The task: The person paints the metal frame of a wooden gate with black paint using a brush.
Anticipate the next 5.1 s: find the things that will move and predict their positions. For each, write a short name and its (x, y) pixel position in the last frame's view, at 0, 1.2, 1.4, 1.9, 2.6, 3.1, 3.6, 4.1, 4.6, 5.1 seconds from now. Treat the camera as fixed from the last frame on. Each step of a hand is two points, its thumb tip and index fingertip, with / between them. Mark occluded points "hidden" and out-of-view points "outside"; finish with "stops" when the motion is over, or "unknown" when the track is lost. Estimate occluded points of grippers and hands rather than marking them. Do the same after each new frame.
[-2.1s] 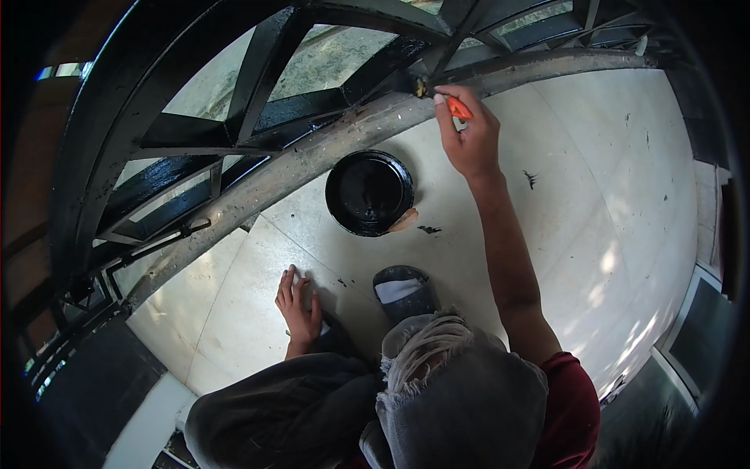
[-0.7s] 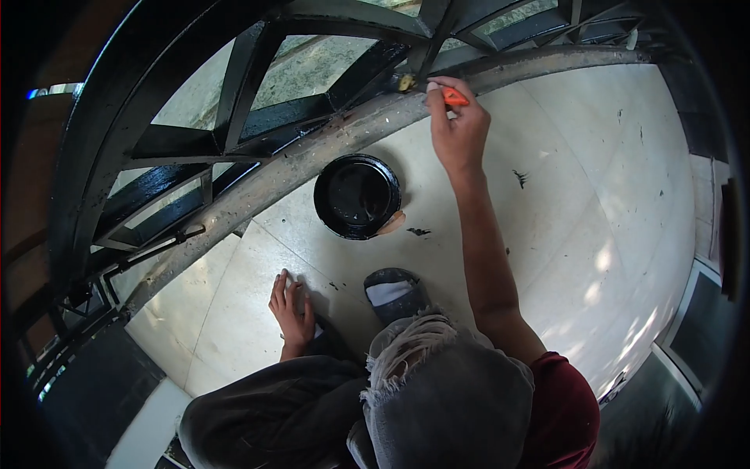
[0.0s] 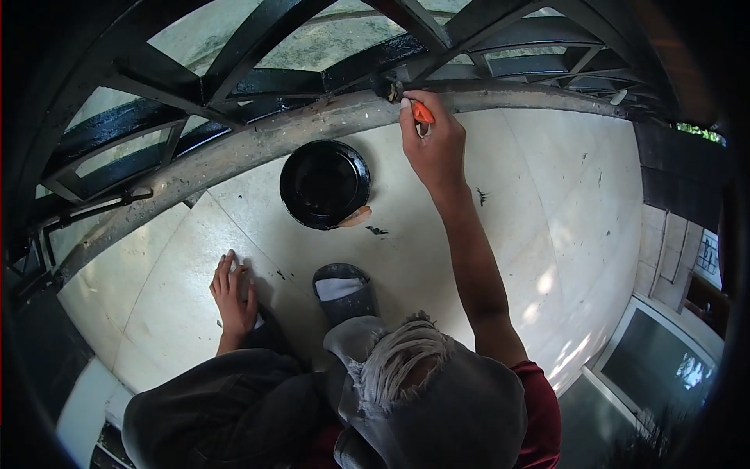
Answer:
paintbrush with orange-tipped handle: (404, 101) (385, 94) (387, 87) (393, 88) (396, 89) (395, 100) (413, 97) (386, 123) (366, 130) (357, 146)
right hand: (408, 104)/(415, 96) (364, 126)/(369, 120) (370, 119)/(376, 111) (382, 122)/(382, 112) (393, 119)/(393, 107) (381, 132)/(384, 111) (409, 105)/(418, 99) (375, 139)/(386, 129) (373, 146)/(380, 133) (366, 156)/(369, 149)

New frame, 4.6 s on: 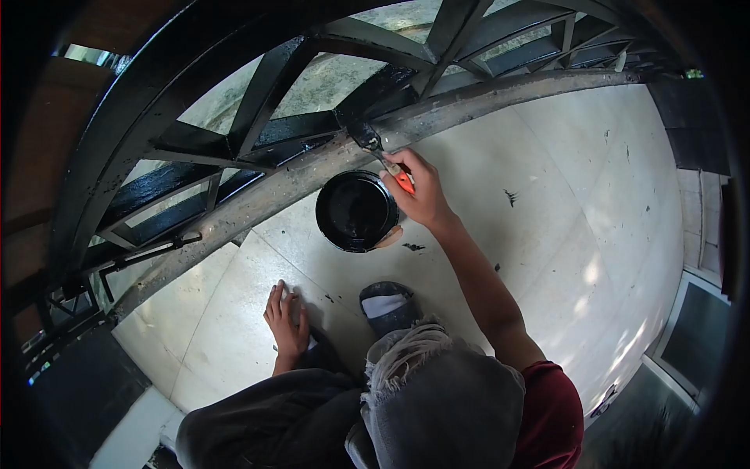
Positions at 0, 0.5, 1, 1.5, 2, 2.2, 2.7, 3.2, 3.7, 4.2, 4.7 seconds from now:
paintbrush with orange-tipped handle: (381, 156) (375, 172) (371, 175) (421, 138) (408, 140) (409, 132) (416, 131) (408, 155) (419, 129) (434, 123) (418, 126)
right hand: (390, 169)/(394, 157) (385, 180)/(387, 173) (384, 182)/(386, 178) (428, 148)/(430, 143) (407, 151)/(415, 145) (402, 148)/(411, 142) (417, 141)/(426, 123) (398, 169)/(405, 172) (407, 152)/(416, 157) (423, 145)/(433, 146) (414, 137)/(424, 140)

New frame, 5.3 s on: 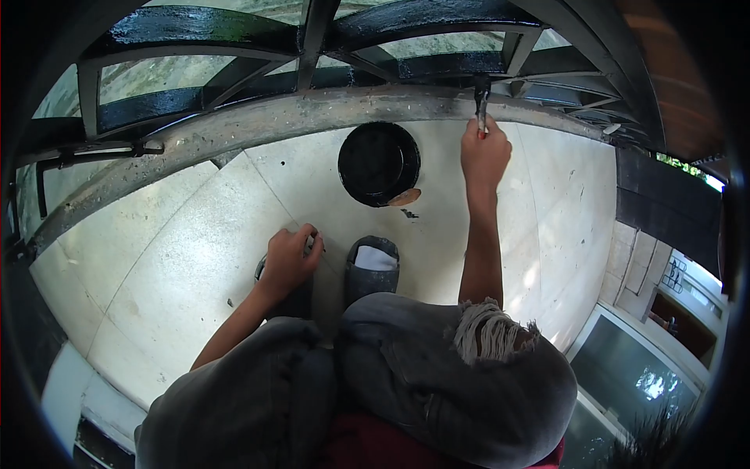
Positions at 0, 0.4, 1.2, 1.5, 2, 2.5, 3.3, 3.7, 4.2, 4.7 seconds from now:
paintbrush with orange-tipped handle: (482, 113) (482, 120) (480, 113) (464, 114) (488, 114) (488, 117) (492, 101) (496, 127) (469, 117) (467, 115)
right hand: (470, 117)/(469, 125) (467, 136)/(466, 144) (462, 120)/(464, 129) (464, 126)/(466, 130) (478, 121)/(477, 125) (475, 121)/(476, 123) (483, 103)/(476, 114) (486, 134)/(481, 135) (461, 126)/(461, 130) (466, 123)/(466, 126)

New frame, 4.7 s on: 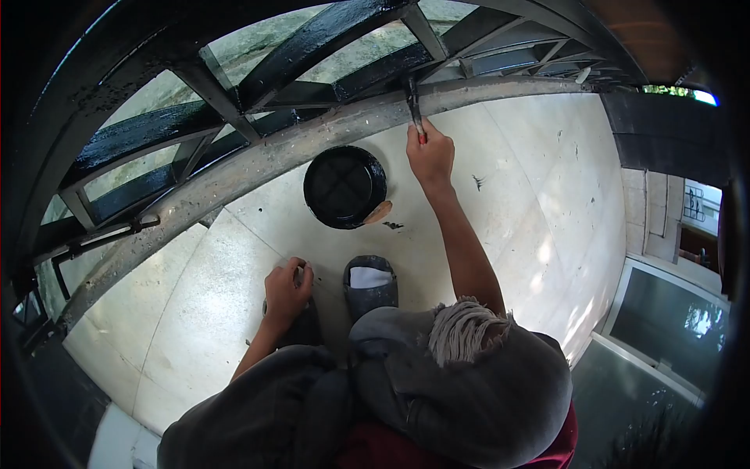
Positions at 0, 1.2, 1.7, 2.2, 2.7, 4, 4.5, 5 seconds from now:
paintbrush with orange-tipped handle: (416, 114) (384, 128) (395, 119) (421, 108) (435, 148) (382, 178) (404, 180) (404, 180)
left hand: (309, 267)/(305, 268) (309, 268)/(305, 270) (312, 268)/(308, 270) (309, 263)/(304, 266) (299, 256)/(296, 263) (333, 248)/(311, 195) (334, 253)/(322, 214) (273, 257)/(271, 250)
right hand: (416, 122)/(419, 125) (391, 145)/(397, 131) (399, 130)/(407, 122) (410, 124)/(415, 120) (453, 159)/(443, 159) (383, 172)/(386, 164) (396, 172)/(402, 167) (396, 176)/(403, 170)

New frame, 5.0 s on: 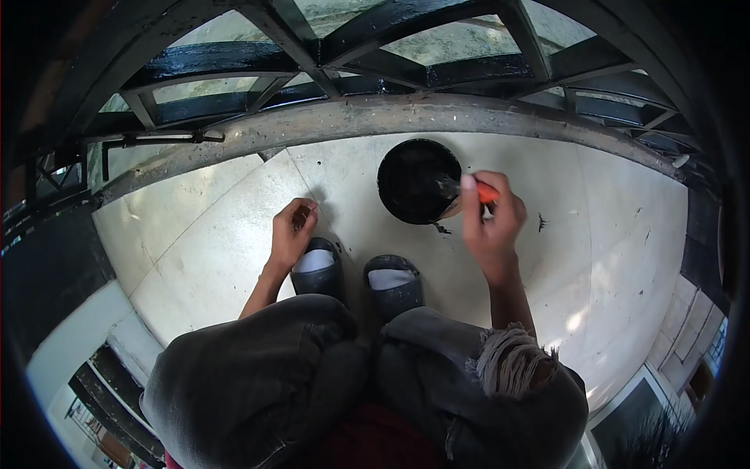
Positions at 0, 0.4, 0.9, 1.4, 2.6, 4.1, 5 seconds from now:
paintbrush with orange-tipped handle: (462, 189) (464, 206) (469, 203) (495, 194) (606, 103) (591, 97) (602, 101)
right hand: (455, 181)/(464, 179) (455, 201)/(467, 198) (465, 211)/(476, 205) (527, 188)/(519, 189) (643, 134)/(620, 120) (624, 121)/(605, 107) (644, 132)/(622, 121)

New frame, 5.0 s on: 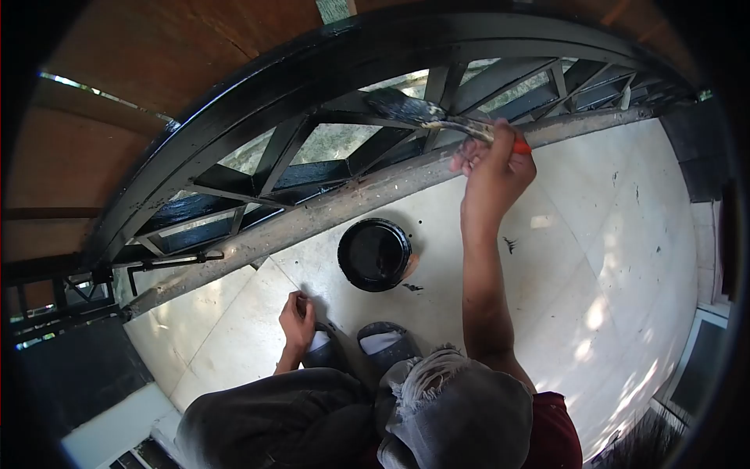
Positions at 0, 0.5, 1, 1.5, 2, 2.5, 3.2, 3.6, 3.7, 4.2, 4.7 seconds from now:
paintbrush with orange-tipped handle: (448, 122) (473, 134) (428, 117) (413, 111) (412, 113) (411, 109) (417, 127) (435, 114) (423, 118) (478, 110) (480, 131)
right hand: (505, 117)/(478, 124) (496, 138)/(492, 133) (434, 114)/(445, 109) (405, 103)/(427, 104) (405, 103)/(425, 107) (404, 106)/(424, 109) (418, 115)/(436, 123) (432, 98)/(452, 108) (426, 101)/(443, 112) (498, 89)/(489, 106) (500, 114)/(487, 122)

